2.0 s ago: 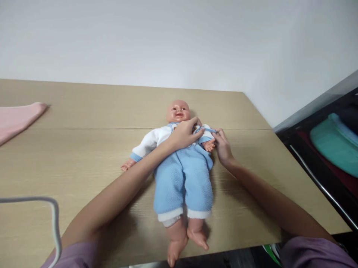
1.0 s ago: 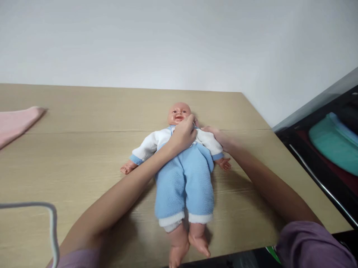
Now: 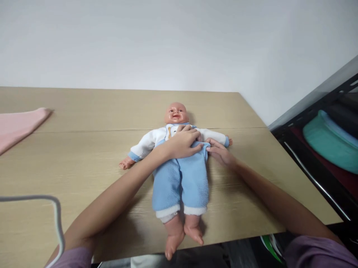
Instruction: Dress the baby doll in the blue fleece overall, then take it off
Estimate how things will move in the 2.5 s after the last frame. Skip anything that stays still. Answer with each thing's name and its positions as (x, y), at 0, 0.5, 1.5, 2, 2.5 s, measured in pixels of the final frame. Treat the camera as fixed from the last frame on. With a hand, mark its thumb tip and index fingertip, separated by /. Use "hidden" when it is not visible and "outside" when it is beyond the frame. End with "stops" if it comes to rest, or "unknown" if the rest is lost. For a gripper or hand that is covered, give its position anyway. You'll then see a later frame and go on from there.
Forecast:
baby doll in white outfit: (180, 156) (180, 156) (174, 153) (160, 150) (158, 149)
blue fleece overall: (181, 174) (181, 174) (172, 172) (159, 168) (156, 168)
left hand: (203, 145)/(199, 143) (196, 139)/(203, 134) (178, 117)/(175, 114) (141, 109)/(151, 109) (140, 110)/(147, 107)
right hand: (204, 149)/(206, 148) (208, 149)/(208, 140) (192, 154)/(190, 147) (178, 135)/(176, 137) (170, 133)/(165, 136)

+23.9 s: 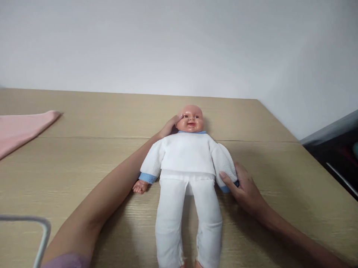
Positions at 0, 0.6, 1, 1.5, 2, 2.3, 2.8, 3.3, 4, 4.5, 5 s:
left hand: (184, 114)/(193, 117) (187, 132)/(186, 111) (188, 132)/(185, 113) (188, 131)/(185, 114) (189, 131)/(185, 115) (188, 131)/(186, 114) (188, 130)/(186, 114) (185, 130)/(182, 110) (175, 107)/(168, 116) outside outside/(203, 262)
right hand: (220, 172)/(224, 173) (221, 172)/(224, 172) (221, 172)/(224, 173) (221, 172)/(224, 173) (221, 172)/(224, 173) (221, 172)/(224, 173) (222, 170)/(226, 160) (236, 165)/(236, 155) (244, 170)/(249, 182) outside (239, 250)/(237, 244)

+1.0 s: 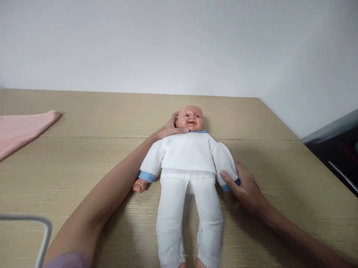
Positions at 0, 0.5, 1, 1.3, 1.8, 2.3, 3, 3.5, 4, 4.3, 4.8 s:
left hand: (189, 130)/(185, 112) (188, 130)/(186, 113) (189, 129)/(185, 114) (188, 129)/(186, 113) (188, 129)/(186, 113) (185, 129)/(183, 109) (175, 105)/(168, 115) outside outside/(204, 260) outside outside
right hand: (222, 170)/(225, 172) (221, 170)/(225, 172) (222, 171)/(225, 172) (222, 170)/(225, 171) (223, 169)/(227, 158) (236, 164)/(236, 153) (245, 168)/(250, 181) outside (240, 248)/(238, 242) outside unknown

